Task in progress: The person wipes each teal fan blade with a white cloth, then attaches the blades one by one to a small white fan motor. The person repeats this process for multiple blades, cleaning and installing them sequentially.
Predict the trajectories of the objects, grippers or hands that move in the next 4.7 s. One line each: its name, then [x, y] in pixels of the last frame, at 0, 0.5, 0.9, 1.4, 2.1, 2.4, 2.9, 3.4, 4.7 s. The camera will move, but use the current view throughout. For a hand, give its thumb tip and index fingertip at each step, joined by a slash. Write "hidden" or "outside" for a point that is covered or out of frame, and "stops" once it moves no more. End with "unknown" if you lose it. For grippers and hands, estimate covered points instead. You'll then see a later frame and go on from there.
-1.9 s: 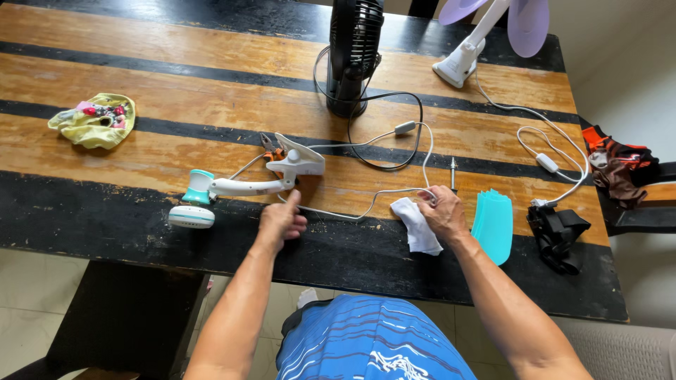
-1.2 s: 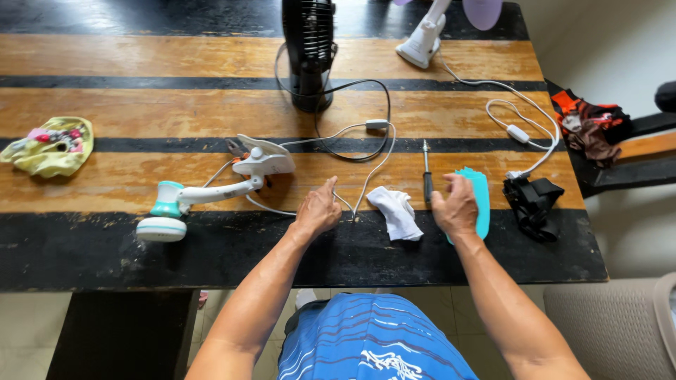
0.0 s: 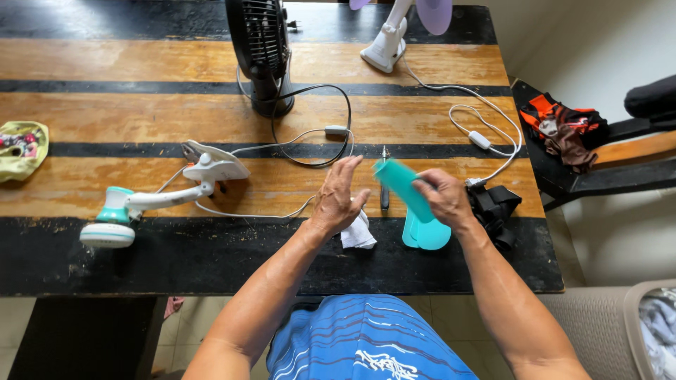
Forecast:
teal fan blade: [404, 187] [316, 196] [296, 205] [309, 213] [305, 193] [299, 212] [311, 217] [302, 200] [282, 195]
white cloth: [358, 231] [357, 214] [362, 163] [313, 179] [300, 196] [349, 163] [322, 177] [358, 173] [295, 231]
left hand: [368, 191]/[360, 159] [303, 211]/[302, 209] [301, 225]/[293, 213] [305, 236]/[313, 213] [296, 228]/[305, 209] [293, 230]/[297, 216] [303, 239]/[314, 215] [293, 227]/[299, 201] [269, 192]/[290, 187]
right hand: [415, 184]/[414, 183] [354, 215]/[367, 195] [367, 170]/[371, 160] [312, 184]/[313, 181] [297, 206]/[303, 202] [339, 159]/[346, 161] [315, 194]/[321, 191] [355, 155]/[355, 150] [297, 234]/[293, 229]

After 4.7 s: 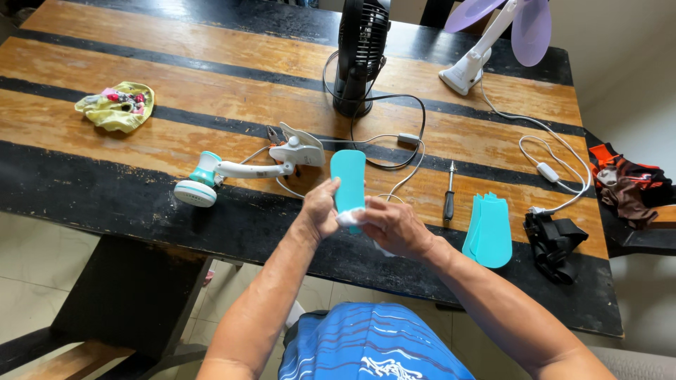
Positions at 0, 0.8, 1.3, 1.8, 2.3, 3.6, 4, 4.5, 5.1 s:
teal fan blade: [348, 183] [359, 206] [357, 206] [346, 188] [330, 181] [351, 193] [349, 196] [348, 195] [354, 198]
white cloth: [354, 218] [364, 201] [366, 189] [384, 200] [372, 208] [367, 207] [370, 192] [359, 164] [348, 169]
left hand: [337, 177]/[356, 177] [349, 186]/[368, 187] [348, 189]/[367, 191] [336, 179]/[348, 178] [314, 159]/[348, 161] [353, 173]/[373, 177] [349, 179]/[368, 178] [339, 178]/[361, 177] [354, 200]/[366, 177]
right hand: [364, 219]/[361, 214] [368, 204]/[369, 199] [370, 193]/[373, 190] [380, 182]/[383, 180] [364, 189]/[363, 179] [364, 174]/[365, 171] [367, 175]/[368, 169] [370, 184]/[361, 164] [364, 182]/[355, 165]

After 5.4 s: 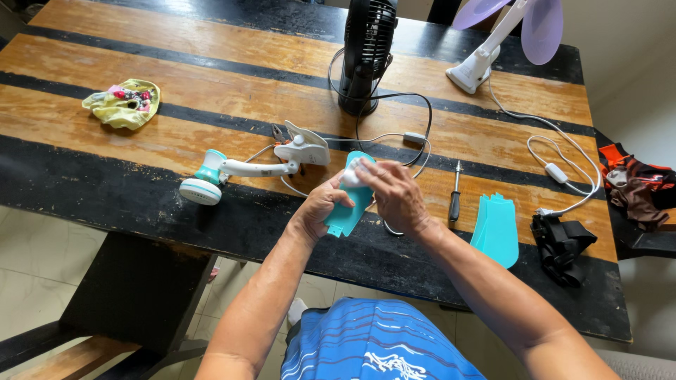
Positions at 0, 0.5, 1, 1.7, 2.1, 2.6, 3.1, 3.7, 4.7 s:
teal fan blade: [353, 196] [339, 180] [343, 187] [334, 176] [335, 175] [338, 183] [340, 194] [342, 197] [350, 206]
white cloth: [354, 175] [340, 210] [351, 190] [340, 202] [342, 202] [348, 206] [384, 189] [382, 192] [380, 181]
left hand: [348, 204]/[364, 170] [328, 164]/[346, 155] [332, 167]/[356, 164] [317, 160]/[344, 154] [317, 161]/[345, 155] [323, 170]/[352, 167] [327, 175]/[350, 166] [328, 176]/[350, 172] [341, 187]/[360, 183]
right hand: [372, 183]/[360, 169] [356, 219]/[343, 205] [365, 201]/[353, 187] [357, 220]/[339, 199] [360, 214]/[344, 193] [363, 207]/[344, 197] [389, 169]/[395, 153] [389, 187]/[394, 174] [371, 186]/[378, 172]

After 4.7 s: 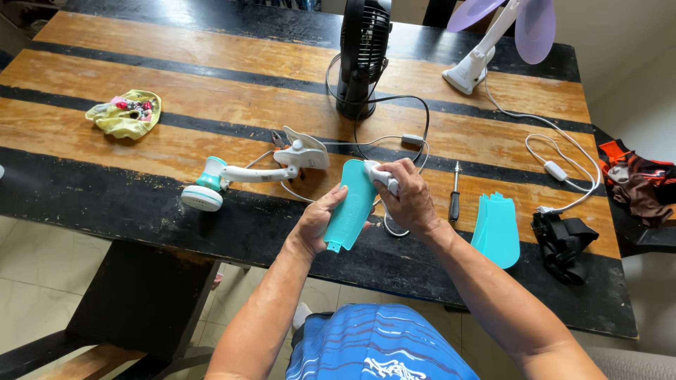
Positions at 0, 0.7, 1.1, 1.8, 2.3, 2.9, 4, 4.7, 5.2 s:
teal fan blade: [352, 204] [356, 205] [358, 213] [357, 205] [351, 188] [357, 197] [360, 194] [362, 212] [358, 206]
white cloth: [381, 178] [389, 185] [373, 193] [391, 174] [355, 225] [389, 187] [356, 221] [385, 186] [380, 190]
left hand: [343, 185]/[361, 181] [358, 213]/[372, 187] [359, 224]/[373, 199] [363, 204]/[374, 187] [333, 166]/[368, 171] [343, 177]/[373, 186] [341, 171]/[377, 178] [354, 182]/[380, 193] [344, 176]/[374, 187]
right hand: [373, 184]/[379, 170] [376, 189]/[382, 177] [365, 199]/[368, 185] [381, 173]/[387, 164] [354, 233]/[351, 217] [381, 180]/[386, 172] [348, 227]/[352, 212] [372, 175]/[380, 168] [369, 191]/[376, 182]

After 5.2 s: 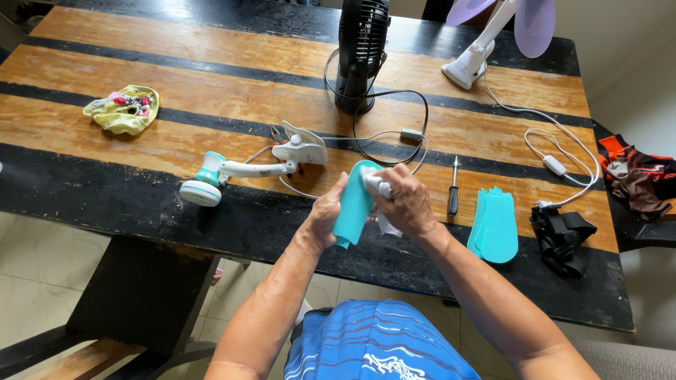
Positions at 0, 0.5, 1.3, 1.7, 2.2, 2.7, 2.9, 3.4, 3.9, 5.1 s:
teal fan blade: [356, 203] [357, 205] [343, 183] [349, 184] [358, 203] [352, 203] [333, 205] [272, 213] [190, 202] [207, 149]
white cloth: [377, 187] [387, 181] [354, 224] [357, 218] [374, 199] [407, 190] [394, 212] [337, 216] [249, 214] [249, 214]
white and teal clip fan motor: [254, 169] [254, 169] [254, 169] [254, 169] [254, 169] [254, 169] [254, 169] [254, 169] [239, 182] [263, 169]
left hand: [342, 172]/[371, 184] [343, 175]/[370, 187] [321, 161]/[355, 162] [326, 166]/[361, 165] [343, 175]/[377, 181] [332, 176]/[362, 179] [329, 187]/[340, 182] [271, 202]/[274, 193] [182, 192]/[193, 185] [221, 199]/[183, 181]
right hand: [367, 188]/[373, 179] [376, 181]/[385, 173] [349, 232]/[349, 217] [348, 224]/[350, 208] [362, 194]/[368, 183] [393, 187]/[399, 178] [387, 213]/[383, 202] [340, 215]/[329, 204] [248, 195]/[244, 185] [196, 168]/[201, 170]

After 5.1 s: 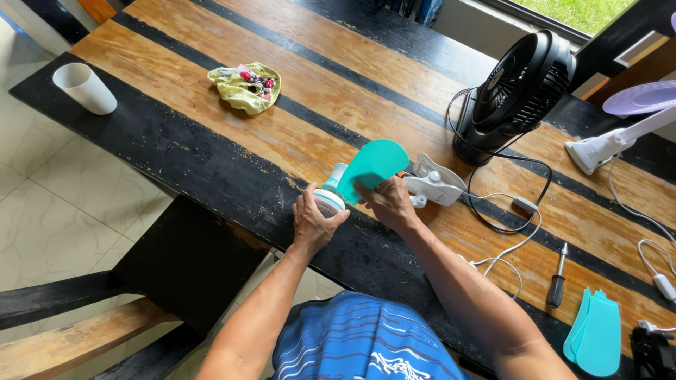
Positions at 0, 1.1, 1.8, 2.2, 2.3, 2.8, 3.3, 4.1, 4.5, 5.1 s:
teal fan blade: [372, 169] [349, 172] [350, 177] [346, 176] [346, 177] [346, 182] [345, 182] [305, 165] [297, 169] [297, 166]
white and teal clip fan motor: [380, 190] [390, 198] [401, 200] [401, 201] [402, 202] [399, 200] [396, 199] [393, 196] [396, 194] [398, 194]
left hand: [348, 215]/[313, 183] [355, 219]/[324, 186] [358, 218]/[325, 184] [354, 217]/[323, 185] [354, 217]/[323, 186] [351, 219]/[323, 185] [353, 221]/[321, 185] [359, 214]/[326, 194] [355, 204]/[331, 197] [326, 204]/[317, 202]
right hand: [356, 185]/[355, 187] [342, 190]/[355, 195] [341, 199]/[354, 202] [338, 200]/[351, 201] [339, 200]/[352, 201] [337, 203]/[346, 201] [341, 210]/[351, 205] [373, 237]/[377, 221] [361, 225]/[369, 206] [354, 222]/[365, 202]

